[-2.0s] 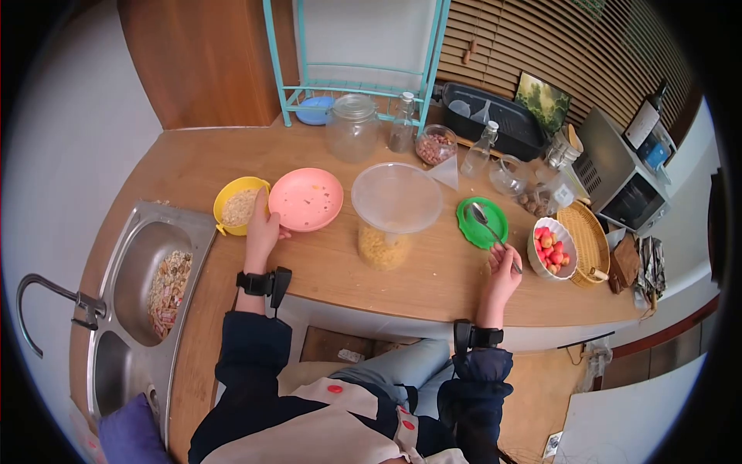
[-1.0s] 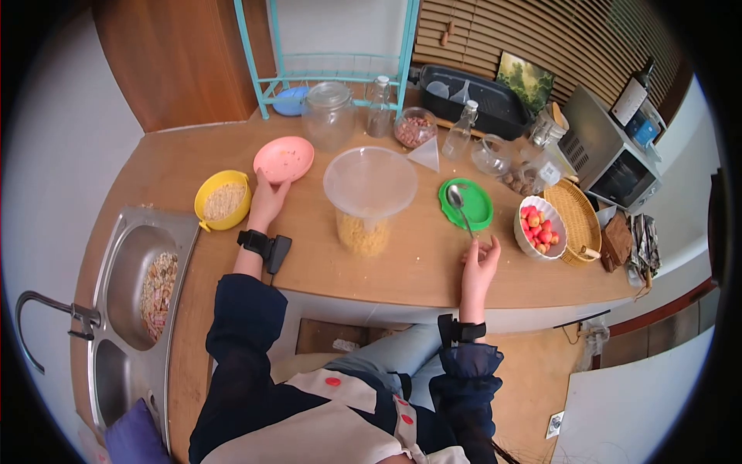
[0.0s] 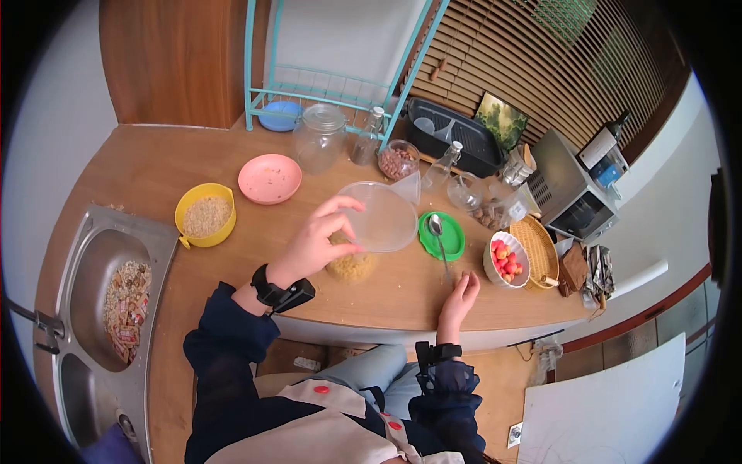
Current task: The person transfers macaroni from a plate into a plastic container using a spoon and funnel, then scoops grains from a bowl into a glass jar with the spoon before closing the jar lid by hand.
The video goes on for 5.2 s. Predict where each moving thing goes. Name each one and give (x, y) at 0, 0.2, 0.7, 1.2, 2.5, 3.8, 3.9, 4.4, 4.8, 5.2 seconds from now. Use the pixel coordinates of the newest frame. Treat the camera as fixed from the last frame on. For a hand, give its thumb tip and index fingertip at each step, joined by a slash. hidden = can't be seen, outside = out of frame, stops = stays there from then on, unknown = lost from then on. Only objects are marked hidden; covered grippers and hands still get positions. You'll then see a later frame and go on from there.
large translucent funnel: (377, 218) (376, 199) (396, 148) (376, 168) (372, 183) stops
clear plastic container of macaroni: (354, 258) (354, 258) (354, 258) (354, 258) (354, 258) (249, 126) stops
left hand: (359, 252)/(343, 241) (361, 235)/(344, 222) (383, 167)/(382, 157) (370, 185)/(372, 176) (357, 260)/(332, 258) (259, 110)/(247, 110) (259, 113)/(247, 113) (262, 123)/(252, 116) (260, 134)/(257, 102) (196, 152)/(182, 128)
right hand: (466, 277)/(470, 272) (466, 278)/(470, 273) (463, 277)/(467, 272) (459, 276)/(464, 270) (459, 282)/(461, 273) (453, 279)/(455, 272) (453, 279)/(455, 272) (455, 279)/(455, 273) (453, 280)/(452, 275) (452, 278)/(449, 275)

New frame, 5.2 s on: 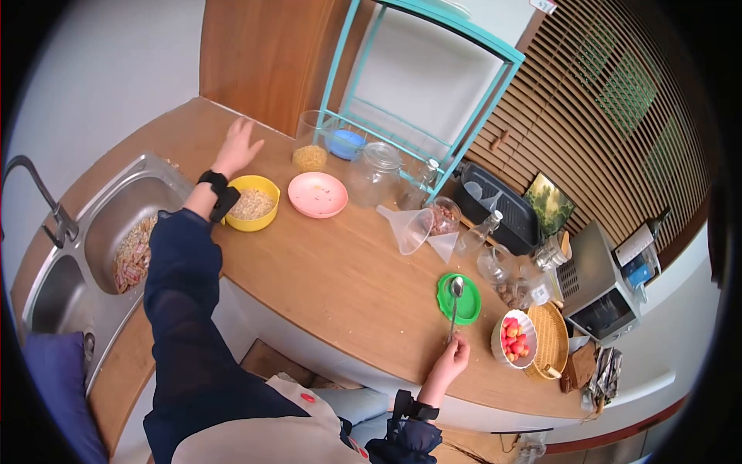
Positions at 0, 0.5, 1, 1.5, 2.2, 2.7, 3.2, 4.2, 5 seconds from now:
left hand: (261, 145)/(256, 120) (239, 189)/(232, 186) (235, 190)/(231, 186) (242, 184)/(234, 178) (370, 271)/(370, 254) (365, 270)/(365, 260) (366, 277)/(367, 267) stops
right hand: (456, 341)/(454, 337) (458, 342)/(456, 337) (456, 342)/(454, 337) (457, 342)/(454, 337) (414, 330)/(421, 323) (367, 283)/(372, 275) (372, 282)/(376, 273) stops

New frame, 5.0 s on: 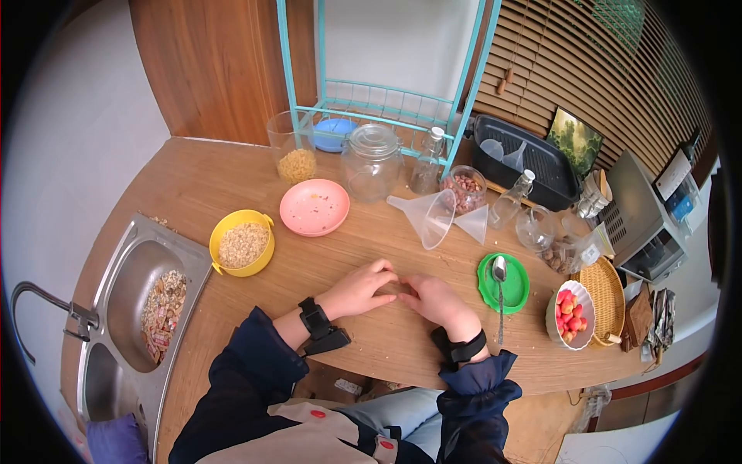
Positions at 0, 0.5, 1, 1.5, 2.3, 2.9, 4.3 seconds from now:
glass jar with hinged lid: (371, 162) (371, 162) (372, 167) (373, 166) (367, 142) (397, 258) (419, 310)
left hand: (392, 298)/(395, 280) (384, 214)/(376, 176) (389, 168)/(371, 121) (387, 164)/(374, 122) (381, 137)/(364, 89) (405, 271)/(412, 199) (428, 333)/(445, 267)
right hand: (404, 297)/(403, 281) (404, 295)/(406, 284) (403, 296)/(407, 286) (402, 297)/(406, 286) (401, 293)/(406, 282) (417, 309)/(427, 293) (453, 313)/(460, 309)

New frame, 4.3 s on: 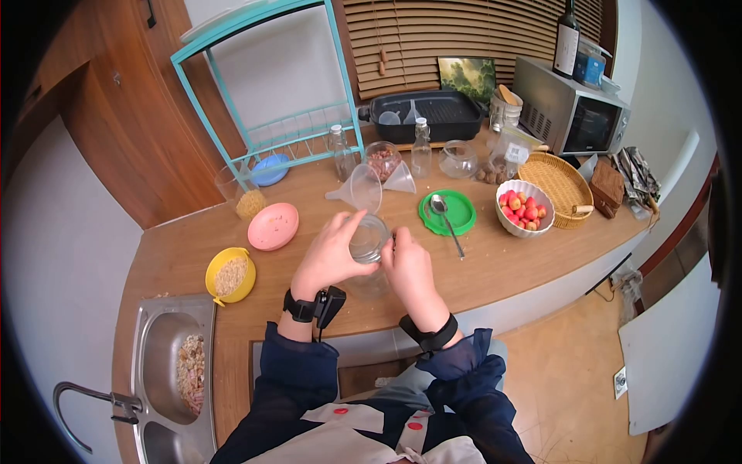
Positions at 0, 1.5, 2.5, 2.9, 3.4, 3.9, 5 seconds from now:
left hand: (376, 264)/(363, 211) (382, 257)/(380, 220) (375, 250)/(381, 216) (318, 206)/(336, 190) (285, 219)/(316, 211) (301, 237)/(319, 232) (336, 198)/(344, 178)
right hand: (388, 241)/(394, 236) (416, 237)/(420, 256) (369, 273)/(395, 235) (371, 272)/(387, 241) (371, 272)/(387, 242) (370, 261)/(386, 230) (401, 293)/(413, 267)

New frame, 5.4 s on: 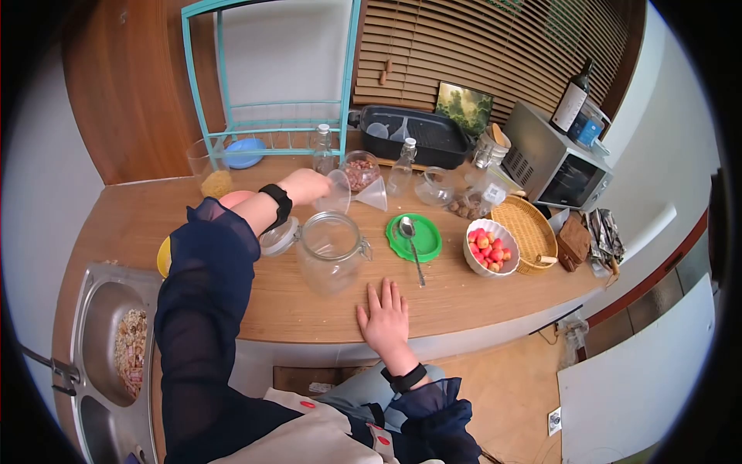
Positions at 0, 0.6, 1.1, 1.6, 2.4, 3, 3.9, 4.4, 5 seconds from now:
large translucent funnel: (333, 191) (321, 159) (333, 218) (325, 228) (325, 215) (337, 202) stops
yellow bowl of oats: (165, 255) (165, 255) (165, 255) (165, 255) (165, 255) (165, 255) (221, 276) (270, 279) (290, 268)
left hand: (312, 202)/(321, 193) (300, 181)/(292, 177) (318, 248)/(308, 239) (334, 263)/(287, 208) (338, 245)/(286, 189) (286, 269)/(239, 224) (226, 307)/(217, 307) (273, 313)/(262, 311) (293, 302)/(282, 299)

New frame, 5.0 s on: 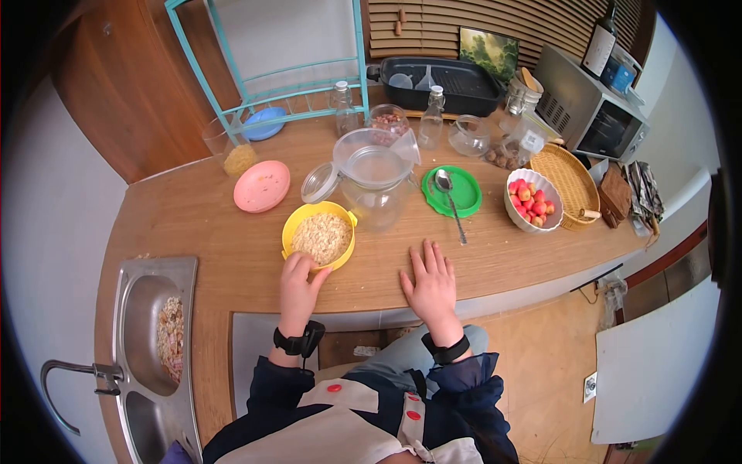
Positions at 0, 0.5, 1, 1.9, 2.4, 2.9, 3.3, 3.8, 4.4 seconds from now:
long metal spoon: (453, 205) (453, 205) (460, 199) (373, 240) (365, 223) (371, 228) (381, 219) (385, 219) (386, 210)
left hand: (327, 272)/(315, 269) (325, 264)/(305, 246) (319, 258)/(290, 236) (313, 255)/(288, 234) (306, 260)/(287, 234) (307, 260)/(289, 234) (307, 260)/(289, 234) (308, 260)/(291, 234) (303, 226)/(300, 229)

